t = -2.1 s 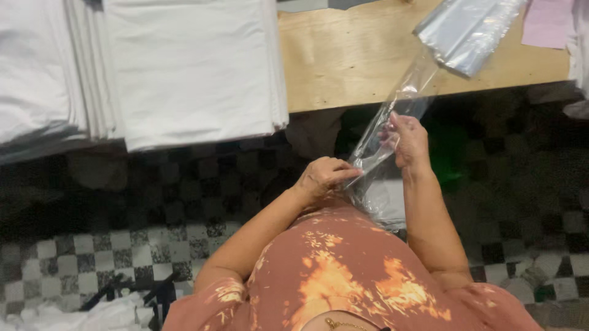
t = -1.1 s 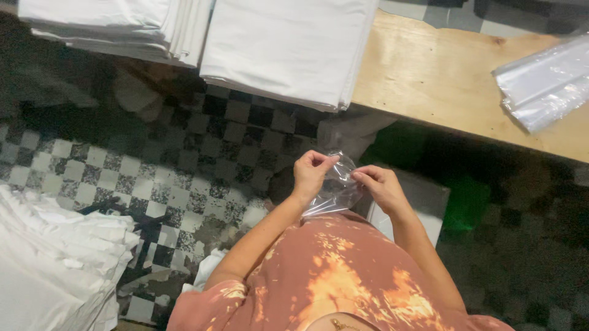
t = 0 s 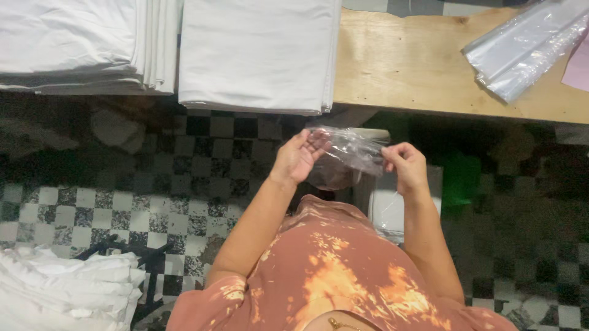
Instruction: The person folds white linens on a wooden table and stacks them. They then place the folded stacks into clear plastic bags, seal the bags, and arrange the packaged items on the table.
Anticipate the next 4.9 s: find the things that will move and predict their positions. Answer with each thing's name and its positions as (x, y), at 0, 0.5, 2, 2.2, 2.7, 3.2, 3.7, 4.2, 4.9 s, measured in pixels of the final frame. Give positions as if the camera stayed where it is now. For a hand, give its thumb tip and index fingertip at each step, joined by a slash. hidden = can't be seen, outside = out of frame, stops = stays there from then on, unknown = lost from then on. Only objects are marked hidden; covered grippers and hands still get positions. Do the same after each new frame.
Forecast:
clear plastic bag: (348, 154) (333, 175) (328, 162) (332, 161) (368, 89) outside outside outside outside
left hand: (302, 132)/(310, 134) (362, 164)/(359, 160) (265, 159)/(257, 156) (275, 160)/(259, 143) (276, 42)/(252, 65) outside outside outside outside
right hand: (385, 154)/(391, 158) (366, 162)/(377, 148) (392, 175)/(394, 163) (403, 171)/(404, 151) (454, 55)/(451, 30) outside outside outside outside

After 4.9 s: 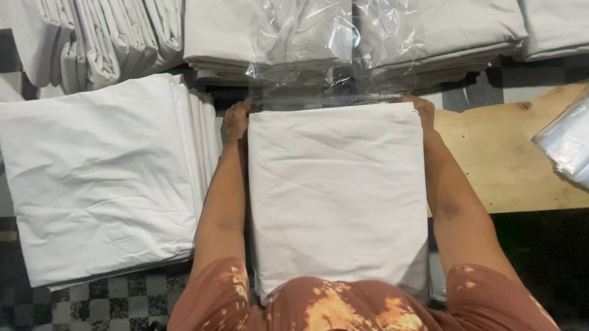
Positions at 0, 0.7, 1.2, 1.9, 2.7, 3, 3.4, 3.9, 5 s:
clear plastic bag: (331, 51) (315, 52) (300, 40) (291, 32) (300, 43) (320, 69) (323, 87) (321, 82) (295, 80)
left hand: (254, 110)/(253, 104) (226, 155)/(239, 157) (226, 152)/(242, 151) (244, 111)/(243, 112) (250, 112)/(248, 118) (280, 133)/(270, 139) (295, 149)/(287, 147) (331, 114)/(328, 113) (361, 105)/(360, 102)
right hand: (393, 105)/(396, 104) (392, 164)/(401, 165) (396, 167)/(398, 171) (269, 158)/(273, 119) (265, 146)/(274, 118) (277, 150)/(279, 126) (317, 171)/(308, 148) (349, 162)/(352, 138) (375, 130)/(373, 118)

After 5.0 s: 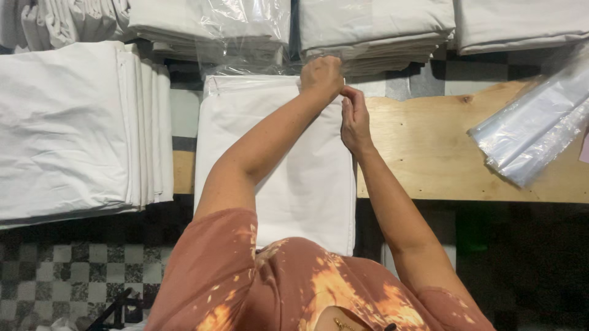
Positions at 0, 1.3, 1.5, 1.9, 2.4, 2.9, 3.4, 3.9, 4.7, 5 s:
clear plastic bag: (271, 41) (290, 38) (290, 38) (281, 38) (287, 44) (290, 45) (296, 49) (291, 60) (258, 82) (251, 82)
left hand: (336, 74)/(336, 71) (360, 73)/(347, 73) (361, 72)/(345, 71) (355, 72)/(347, 64) (352, 87)/(347, 83) (352, 103)/(347, 107) (271, 106)/(273, 100) (227, 92)/(225, 92) (179, 147)/(179, 130) (187, 143)/(187, 130)
right hand: (346, 98)/(346, 87) (362, 96)/(366, 92) (361, 89)/(370, 84) (360, 97)/(363, 88) (363, 97)/(367, 90) (366, 104)/(370, 100) (372, 120)/(370, 117) (371, 111)/(373, 111) (340, 151)/(338, 147) (333, 157)/(334, 143)

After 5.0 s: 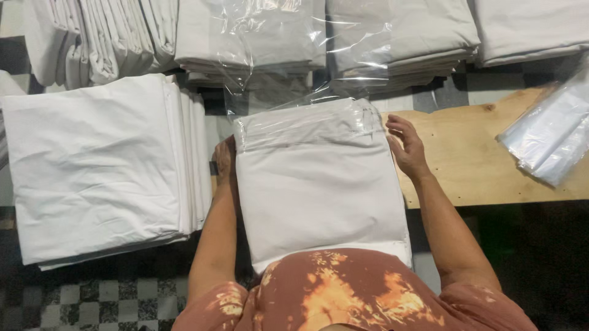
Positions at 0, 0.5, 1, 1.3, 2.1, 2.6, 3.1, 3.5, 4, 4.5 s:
clear plastic bag: (304, 78) (310, 81) (306, 83) (291, 95) (291, 97) (306, 78) (305, 75) (298, 77) (306, 79) (309, 93)
left hand: (239, 142)/(239, 131) (246, 144)/(256, 141) (242, 168)/(249, 163) (238, 161)/(229, 143) (268, 158)/(255, 163) (325, 98)/(330, 95) (371, 99)/(364, 96) (370, 127)/(364, 128) (372, 128)/(370, 126) (368, 156)/(359, 157)
right hand: (386, 140)/(388, 125) (380, 115)/(378, 116) (382, 140)/(381, 133) (355, 132)/(371, 104) (261, 161)/(258, 133) (374, 125)/(383, 110) (364, 114)/(379, 107) (375, 136)/(372, 115) (374, 119)/(371, 116) (377, 155)/(378, 143)

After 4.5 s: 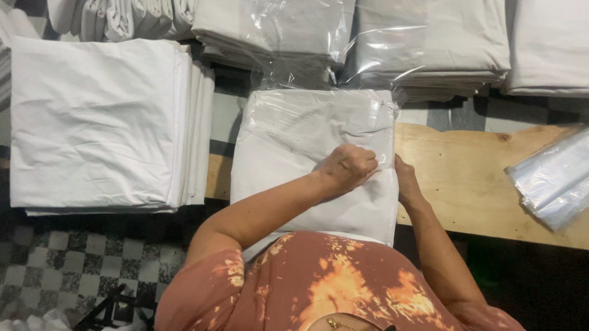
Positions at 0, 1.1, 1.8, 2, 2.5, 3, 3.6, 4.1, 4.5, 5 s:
clear plastic bag: (327, 92) (319, 102) (321, 124) (331, 115) (317, 99) (314, 100) (301, 100) (319, 112) (318, 146) (324, 143)
stack of folded white linens: (315, 165) (315, 165) (315, 165) (315, 165) (327, 171) (322, 169) (308, 168) (322, 172) (315, 195) (317, 190)
left hand: (377, 170)/(368, 169) (251, 117)/(243, 116) (240, 155)/(241, 141) (257, 153)/(250, 134) (273, 154)/(278, 144) (259, 174)/(265, 165) (240, 138)/(259, 133) (235, 137)/(254, 132) (245, 177)/(260, 173) (255, 146)/(262, 143)
right hand: (383, 168)/(386, 155) (371, 145)/(382, 126) (392, 173)/(393, 158) (408, 161)/(406, 146) (399, 126)/(398, 118) (424, 99)/(419, 98) (369, 87)/(363, 81) (405, 88)/(393, 102) (397, 168)/(388, 162) (405, 143)/(389, 140)

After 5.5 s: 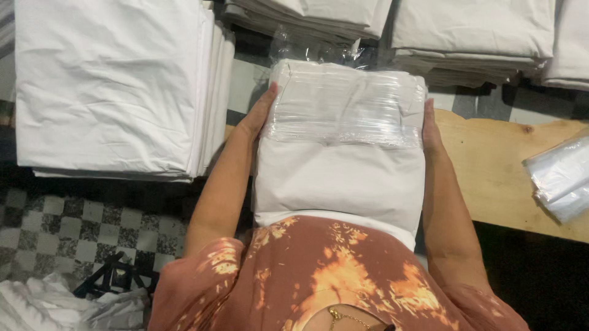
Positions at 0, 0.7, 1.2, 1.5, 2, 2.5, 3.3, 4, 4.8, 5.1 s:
clear plastic bag: (348, 101) (352, 106) (354, 96) (355, 104) (348, 109) (357, 102) (356, 102) (361, 73) (375, 56) (371, 70)
stack of folded white linens: (342, 147) (347, 152) (347, 152) (347, 152) (347, 152) (352, 149) (351, 154) (358, 135) (370, 126) (370, 126)
left hand: (270, 81)/(288, 90) (324, 154)/(314, 103) (305, 113)/(305, 74) (282, 126)/(276, 109) (259, 134)/(263, 117) (285, 125)/(289, 120) (291, 126)/(292, 112) (289, 125)/(290, 123) (327, 78)/(327, 52) (299, 80)/(282, 55)
right hand: (434, 101)/(410, 100) (400, 160)/(440, 130) (397, 123)/(400, 120) (408, 153)/(408, 152) (410, 164)/(417, 145) (424, 142)/(415, 137) (399, 150)/(399, 147) (406, 150)/(404, 144) (411, 96)/(418, 103) (407, 109)/(415, 127)

